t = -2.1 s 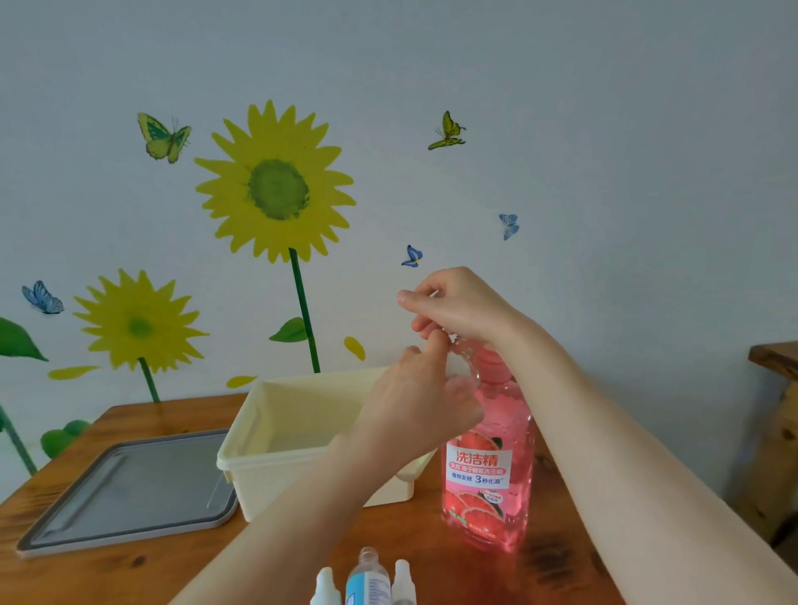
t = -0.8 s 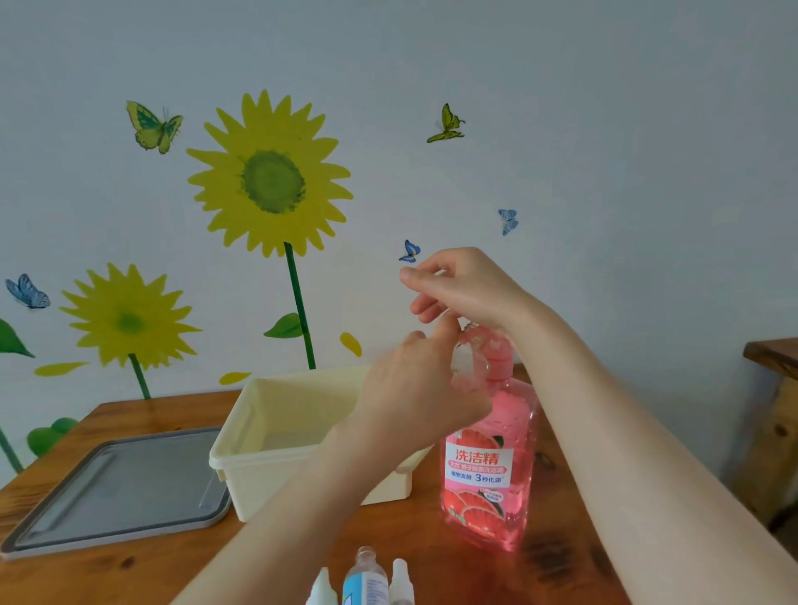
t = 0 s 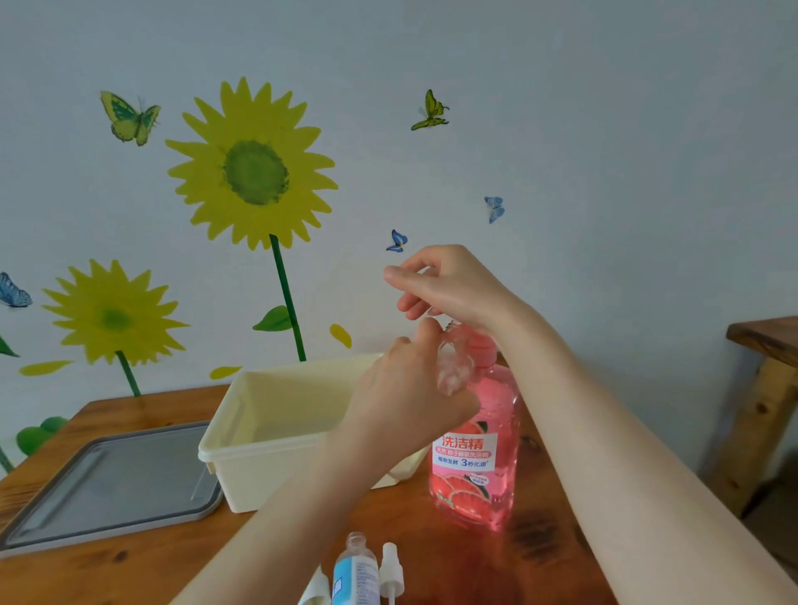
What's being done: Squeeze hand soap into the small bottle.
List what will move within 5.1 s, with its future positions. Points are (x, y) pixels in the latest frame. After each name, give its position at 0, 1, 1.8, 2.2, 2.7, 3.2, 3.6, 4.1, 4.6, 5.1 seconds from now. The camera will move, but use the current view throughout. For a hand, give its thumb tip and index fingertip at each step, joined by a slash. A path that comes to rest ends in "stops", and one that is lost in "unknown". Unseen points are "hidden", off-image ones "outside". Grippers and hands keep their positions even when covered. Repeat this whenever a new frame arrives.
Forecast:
clear plastic bottle: (434, 393) (431, 384) (430, 388) (426, 392) (424, 390) (428, 385) (432, 384) (426, 394) (419, 380) (432, 393)
left hand: (468, 378)/(448, 319) (467, 366)/(443, 305) (466, 373)/(443, 311) (466, 379)/(440, 319) (463, 370)/(439, 307) (466, 366)/(440, 311) (472, 363)/(446, 314) (465, 378)/(442, 318) (465, 364)/(440, 298) (473, 375)/(449, 327)
right hand: (382, 268)/(388, 280) (377, 254)/(388, 272) (382, 265)/(392, 285) (375, 268)/(386, 286) (371, 259)/(382, 279) (378, 247)/(386, 268) (389, 242)/(394, 267) (377, 259)/(396, 291) (378, 245)/(393, 280) (401, 231)/(406, 271)

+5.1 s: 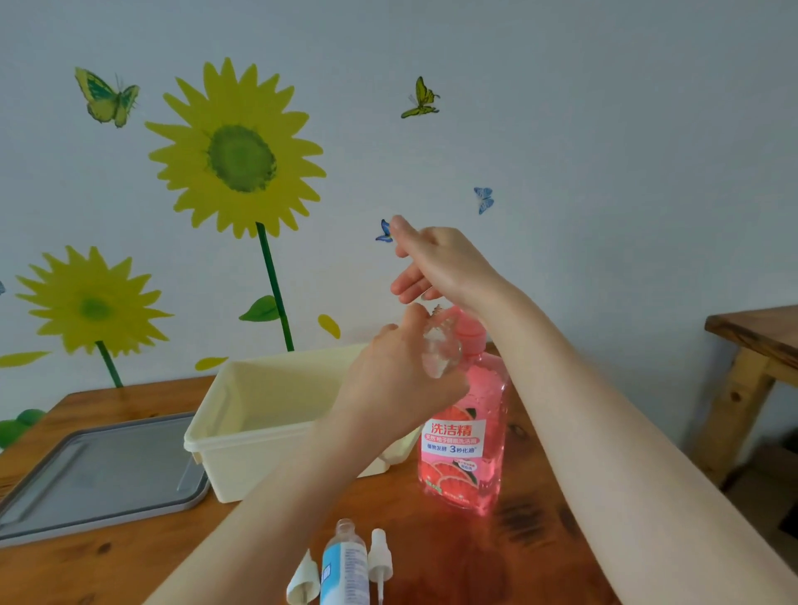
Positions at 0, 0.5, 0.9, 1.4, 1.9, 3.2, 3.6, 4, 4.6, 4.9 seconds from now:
left hand: (462, 362)/(438, 315) (458, 362)/(437, 306) (457, 357)/(436, 296) (459, 353)/(439, 299) (463, 365)/(442, 308) (462, 351)/(439, 294) (463, 349)/(440, 292) (462, 347)/(437, 300) (461, 358)/(439, 308) (465, 349)/(436, 307)

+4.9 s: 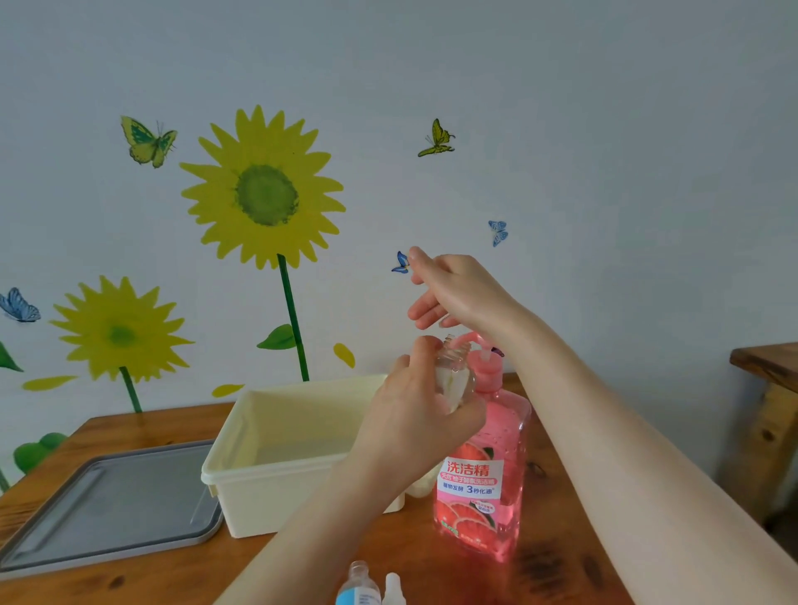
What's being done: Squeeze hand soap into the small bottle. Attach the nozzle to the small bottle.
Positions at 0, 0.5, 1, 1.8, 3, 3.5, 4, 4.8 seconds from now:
clear plastic bottle: (438, 412) (434, 419) (390, 409) outside outside (274, 517) (292, 528) (279, 550)
white spray nozzle with yellowish tube: outside outside outside outside (277, 483) (295, 234) (281, 103) (286, 373)
left hand: (483, 388)/(454, 344) (487, 396)/(448, 359) (433, 386)/(368, 327) outside/(173, 555) outside/(174, 581) (341, 484)/(273, 416) (363, 478)/(285, 422) (354, 489)/(286, 436)
right hand: (410, 252)/(408, 290) (449, 241)/(434, 261) (432, 229)/(420, 253) (278, 562)/(301, 568) (247, 527)/(256, 506) (247, 252)/(258, 222) (228, 96)/(228, 75) (241, 418)/(240, 376)

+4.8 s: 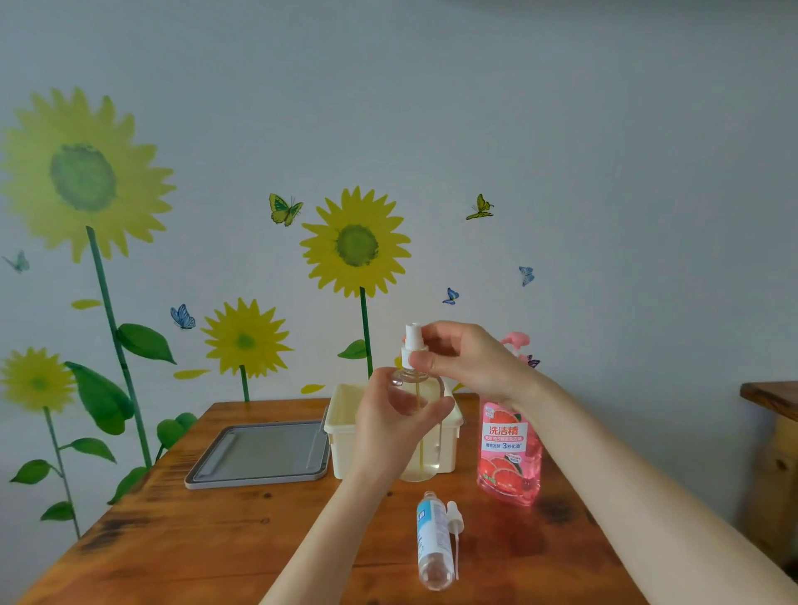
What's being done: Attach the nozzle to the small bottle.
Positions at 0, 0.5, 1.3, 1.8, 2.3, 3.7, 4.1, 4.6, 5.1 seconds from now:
clear plastic bottle: (418, 422) (424, 431) (420, 432) (422, 438) (412, 438) (418, 438) (423, 437) (413, 437) (366, 456)
white spray nozzle with yellowish tube: (414, 346) (425, 355) (418, 359) (421, 365) (416, 370) (416, 357) (417, 355) (412, 365) (364, 402)
left hand: (452, 396)/(419, 371) (460, 406)/(423, 377) (457, 406)/(420, 380) (460, 414)/(421, 383) (450, 415)/(414, 387) (457, 410)/(429, 381) (459, 411)/(434, 373) (446, 407)/(409, 384) (395, 432)/(357, 411)
right hand: (405, 358)/(400, 342) (407, 362)/(419, 343) (424, 361)/(420, 347) (414, 364)/(409, 348) (403, 377)/(412, 352) (409, 358)/(395, 350) (409, 363)/(398, 353) (399, 366)/(395, 356) (357, 405)/(357, 399)

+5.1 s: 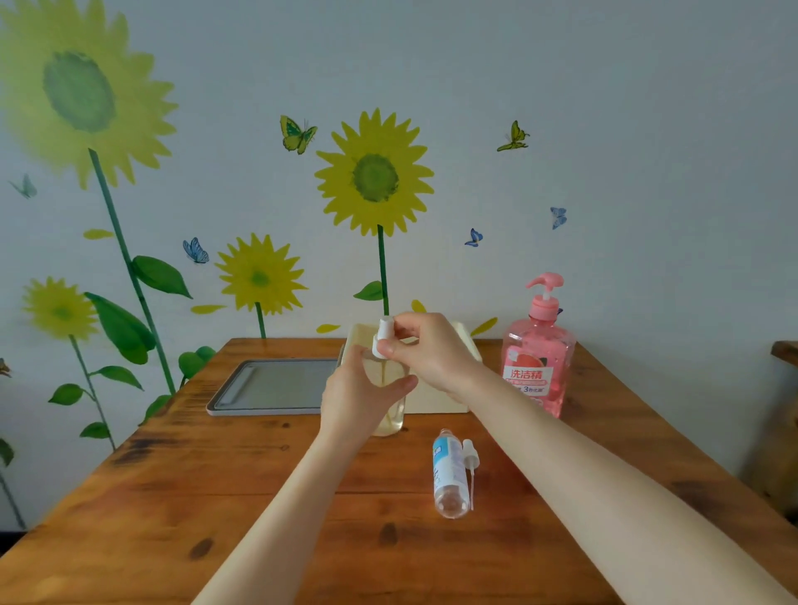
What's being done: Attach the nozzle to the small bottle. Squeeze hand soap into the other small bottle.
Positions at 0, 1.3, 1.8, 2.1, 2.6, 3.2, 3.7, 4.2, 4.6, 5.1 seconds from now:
clear plastic bottle: (384, 393) (362, 408) (356, 404) stops
white spray nozzle with yellowish tube: (384, 338) (358, 365) stops
small bottle with blue and white label: (449, 473) (449, 473) (449, 472) (449, 468) (474, 368) (511, 320) (507, 329) (515, 316) (512, 311) (517, 318)
left hand: (416, 369)/(376, 347) (375, 394)/(339, 363) (445, 441)/(437, 460) (461, 451)/(439, 451) (486, 386)/(466, 361) (519, 332)/(505, 298) (513, 342)/(500, 303) (529, 317)/(506, 279) (524, 319)/(505, 284) (526, 319)/(510, 277)
right hand: (377, 340)/(377, 334) (408, 363)/(405, 366) (460, 431)/(456, 450) (462, 429)/(456, 443) (510, 358)/(497, 350) (562, 271)/(551, 268) (567, 259)/(554, 254) (566, 258)/(552, 255) (520, 222)/(513, 228) (483, 251)/(486, 279)

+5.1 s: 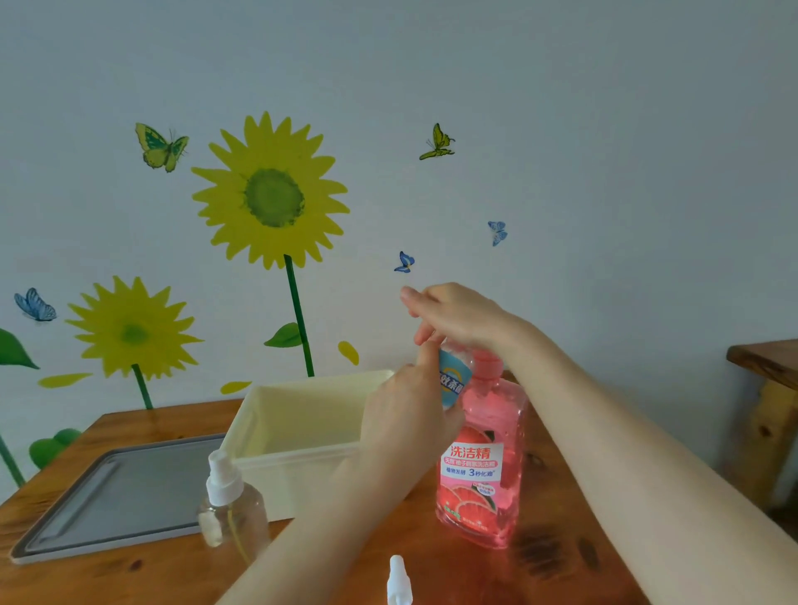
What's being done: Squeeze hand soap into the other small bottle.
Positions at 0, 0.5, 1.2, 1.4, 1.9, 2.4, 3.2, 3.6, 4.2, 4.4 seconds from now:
small bottle with blue and white label: (448, 382) (443, 377) (438, 376) (442, 378) (441, 385) (442, 369) (443, 381) (445, 372) (444, 365) (446, 374)
left hand: (461, 380)/(436, 320) (460, 375)/(439, 323) (458, 375)/(432, 324) (460, 377)/(433, 316) (461, 380)/(430, 312) (455, 371)/(432, 316) (459, 377)/(437, 328) (463, 373)/(439, 320) (464, 364)/(434, 323) (468, 369)/(436, 331)
right hand: (397, 288)/(409, 322) (394, 315)/(403, 326) (395, 318)/(408, 338) (413, 296)/(404, 319) (407, 311)/(408, 331) (414, 301)/(413, 318) (422, 310)/(415, 330) (418, 299)/(412, 322) (424, 242)/(403, 281) (428, 281)/(408, 303)

